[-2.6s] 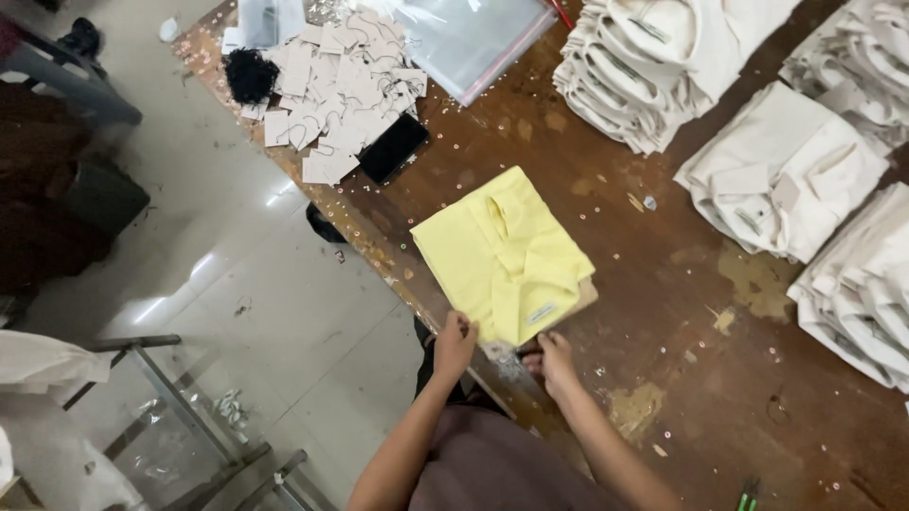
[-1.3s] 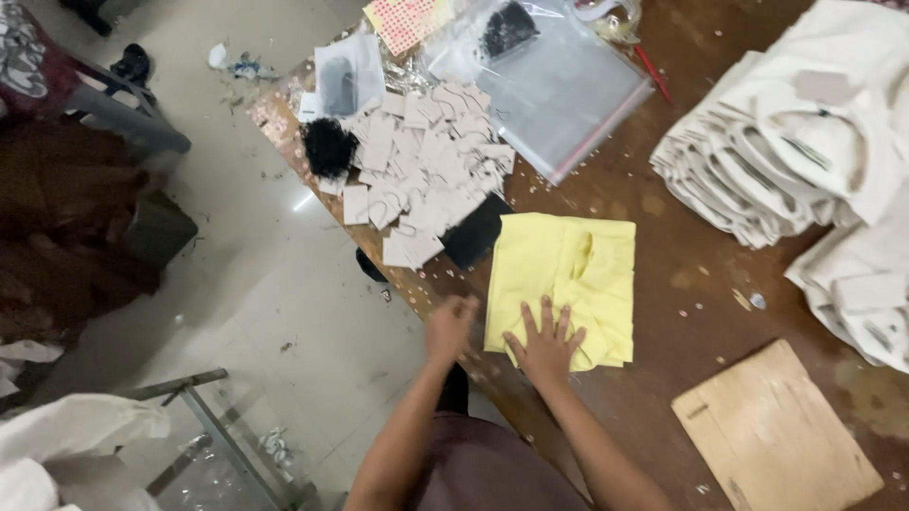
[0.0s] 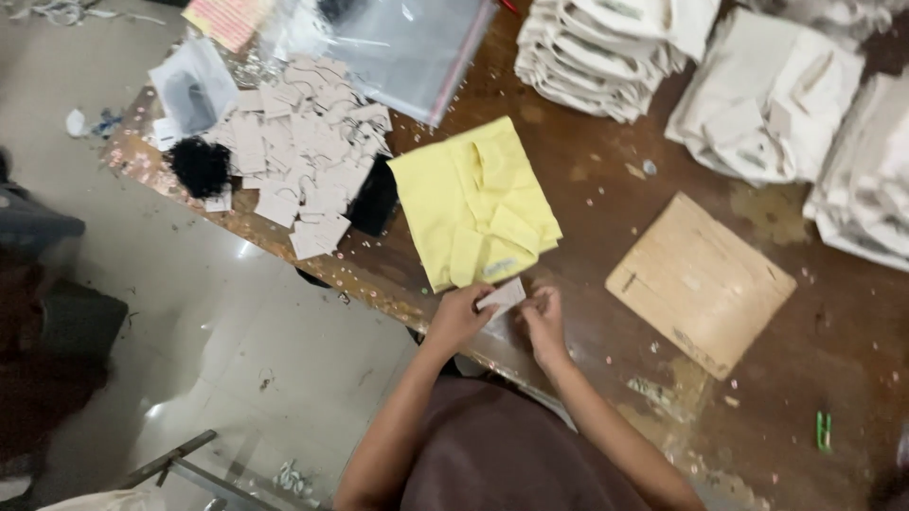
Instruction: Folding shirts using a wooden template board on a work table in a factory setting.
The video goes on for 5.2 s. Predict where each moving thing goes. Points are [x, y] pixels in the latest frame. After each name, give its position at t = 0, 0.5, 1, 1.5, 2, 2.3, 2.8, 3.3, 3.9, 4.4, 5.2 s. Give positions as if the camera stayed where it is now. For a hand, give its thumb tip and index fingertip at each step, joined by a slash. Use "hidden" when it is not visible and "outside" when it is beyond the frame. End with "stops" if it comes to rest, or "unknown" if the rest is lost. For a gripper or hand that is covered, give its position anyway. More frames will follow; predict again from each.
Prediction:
yellow folded shirt: [474, 204] [474, 204] [486, 232] [494, 242] [494, 248] [494, 249] [494, 251] [494, 250] [490, 249] [494, 252] [500, 245]
paper hang tag with string: [501, 298] [529, 304] [553, 309] [543, 315] [557, 324] [545, 332] [525, 344] [504, 348] [503, 347] [505, 349] [519, 327]
left hand: [495, 308]/[494, 292] [494, 306]/[492, 300] [497, 296]/[498, 297] [515, 303]/[520, 298] [493, 270]/[497, 279] [507, 286]/[506, 272] [515, 316]/[526, 293] [514, 308]/[521, 284] [516, 306]/[521, 283] [516, 308]/[523, 286] [510, 306]/[507, 287]
right hand: [520, 314]/[530, 293] [567, 307]/[564, 308] [521, 309]/[523, 301] [515, 305]/[515, 304] [517, 342]/[516, 336] [532, 329]/[533, 333] [531, 321]/[528, 329] [519, 314]/[515, 320] [523, 310]/[519, 315] [522, 311]/[517, 317] [519, 331]/[536, 321]

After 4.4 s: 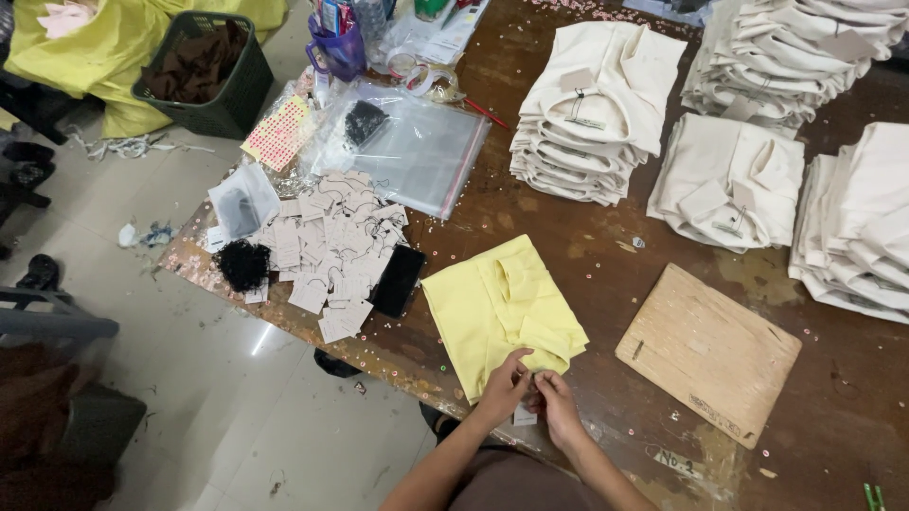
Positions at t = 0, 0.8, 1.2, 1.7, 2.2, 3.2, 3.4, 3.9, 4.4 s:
yellow folded shirt: [504, 315] [505, 310] [506, 302] [528, 342] [729, 203] [745, 163] stops
paper hang tag with string: [524, 414] [535, 394] [510, 317] [526, 346] [736, 209] hidden hidden hidden hidden
left hand: [530, 372]/[535, 351] [525, 371]/[520, 353] [492, 355]/[495, 337] [522, 343]/[494, 337] [745, 194]/[700, 172] [435, 475]/[421, 454] outside outside outside
right hand: [536, 376]/[532, 383] [536, 398]/[552, 387] [533, 306]/[544, 284] [570, 339]/[584, 333] [813, 188]/[840, 170] [453, 484]/[425, 459] outside outside outside

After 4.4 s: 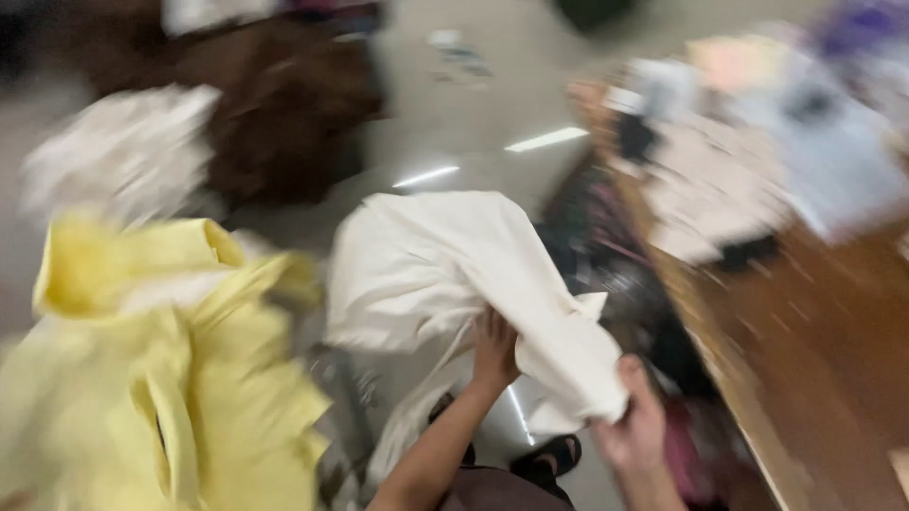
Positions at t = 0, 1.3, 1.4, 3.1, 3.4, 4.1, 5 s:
wooden template board: outside outside outside outside outside [773, 359] [770, 337]
white long-sleeved shirt: [469, 291] outside outside [885, 474] [869, 473] stops
left hand: [528, 367]/[525, 323] outside outside outside outside [770, 313]/[770, 293] [687, 379]/[676, 359]
right hand: [618, 375]/[616, 378] outside outside outside unknown

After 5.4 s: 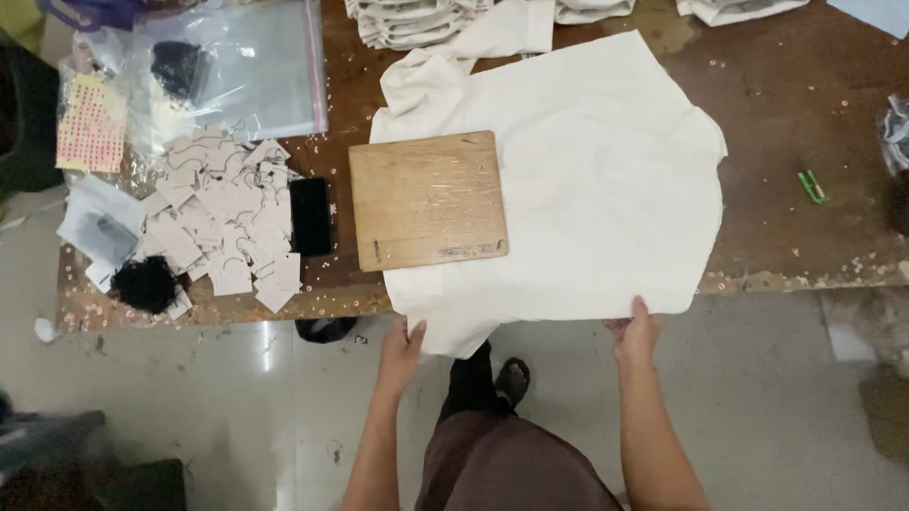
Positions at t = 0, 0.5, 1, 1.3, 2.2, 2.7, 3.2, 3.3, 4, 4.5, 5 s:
white long-sleeved shirt: [554, 192] [550, 150] [539, 158] [544, 144] [557, 142] [556, 145] [545, 172] [550, 180] [538, 178] [543, 184] [553, 188]
left hand: [419, 319]/[416, 325] [381, 231]/[368, 214] [352, 300]/[341, 296] [359, 273]/[345, 274] [454, 212]/[455, 191] [426, 67]/[393, 77] [424, 165]/[423, 167] [430, 182]/[429, 172] [426, 159]/[424, 166] [421, 191]/[416, 178] [493, 191]/[489, 169]
right hand: [639, 299]/[635, 300] [584, 236]/[593, 214] [690, 196]/[709, 193] [700, 209]/[712, 214] [637, 156]/[619, 150] [609, 38]/[609, 17] [651, 187]/[648, 182] [638, 169]/[638, 168] [588, 223]/[587, 215] [421, 130]/[427, 114] [498, 132]/[497, 112]

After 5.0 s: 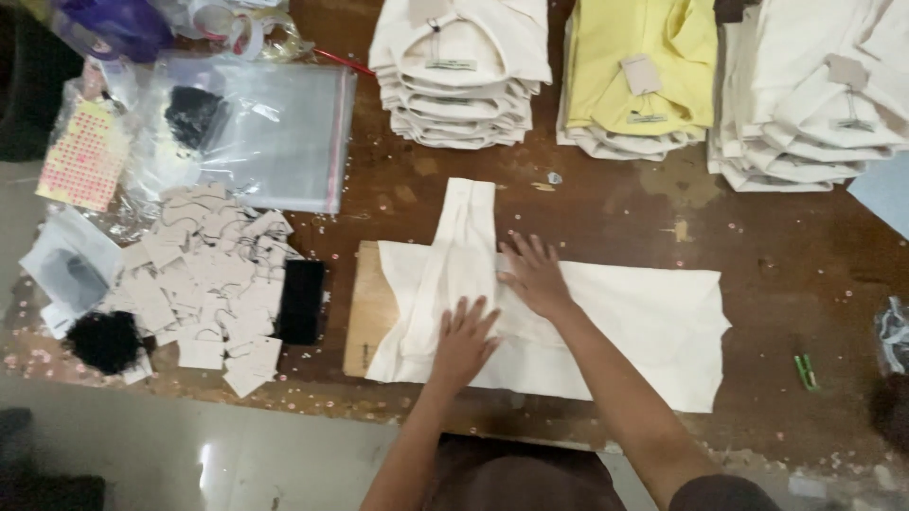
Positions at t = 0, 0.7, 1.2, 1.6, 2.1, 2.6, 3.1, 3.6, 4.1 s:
wooden template board: [369, 307] [369, 307] [369, 307] [369, 307] [369, 307] [369, 307] [365, 298] [561, 338] [546, 319]
white long-sleeved shirt: [551, 324] [542, 321] [522, 318] [506, 324] [488, 319] [447, 318] [437, 316] [463, 335] [467, 312]
left hand: [491, 334]/[491, 310] [674, 378]/[680, 354] [698, 408]/[700, 373] [610, 396]/[596, 394] [617, 410]/[606, 382] [378, 374]/[384, 370] [365, 385]/[359, 388] [479, 438]/[476, 430] [495, 412]/[486, 410]
right hand: [507, 274]/[509, 248] [706, 318]/[697, 294] [679, 297]/[672, 292] [654, 329]/[638, 316] [604, 333]/[591, 331] [369, 290]/[356, 286] [427, 278]/[429, 245] [520, 323]/[510, 319] [552, 344]/[553, 340]

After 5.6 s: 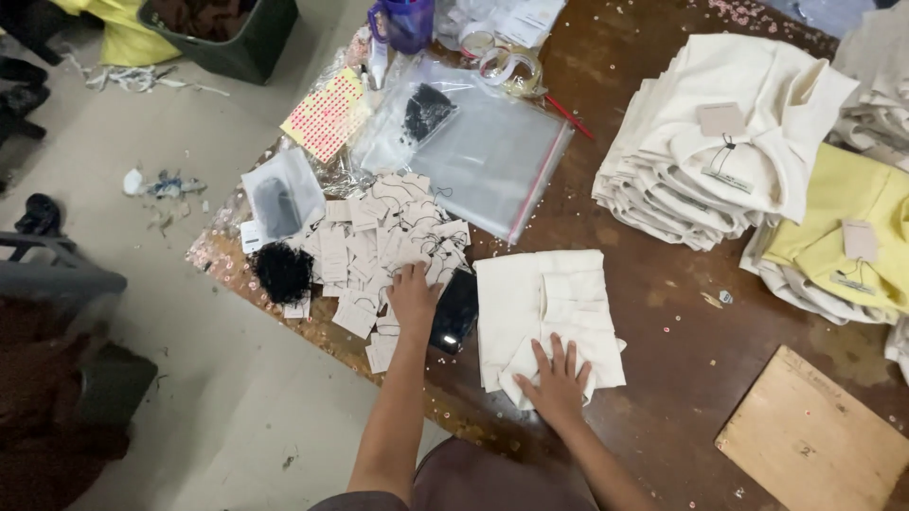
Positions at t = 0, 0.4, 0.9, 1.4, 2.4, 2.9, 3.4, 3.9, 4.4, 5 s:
white long-sleeved shirt: [548, 324] [548, 324] [548, 324] [548, 324] [550, 325] [546, 309] [565, 360] stops
paper hang tag with string: hidden hidden [439, 260] [426, 278] [630, 468] [620, 442] [597, 463] hidden hidden [627, 498]
left hand: [437, 284]/[425, 267] [439, 282]/[428, 268] [442, 262]/[432, 251] [434, 283]/[422, 265] [574, 438]/[574, 417] [571, 406]/[573, 394] [607, 457]/[608, 452] [591, 425]/[589, 428] [588, 419]/[577, 404] [623, 464]/[622, 426]
right hand: [515, 374]/[534, 341] [519, 373]/[537, 338] [524, 377]/[539, 342] [535, 388]/[546, 353] [697, 430]/[697, 447] [622, 450]/[619, 441] [595, 442]/[588, 438] [616, 489]/[612, 482] [624, 485]/[615, 468] [622, 454]/[612, 446]

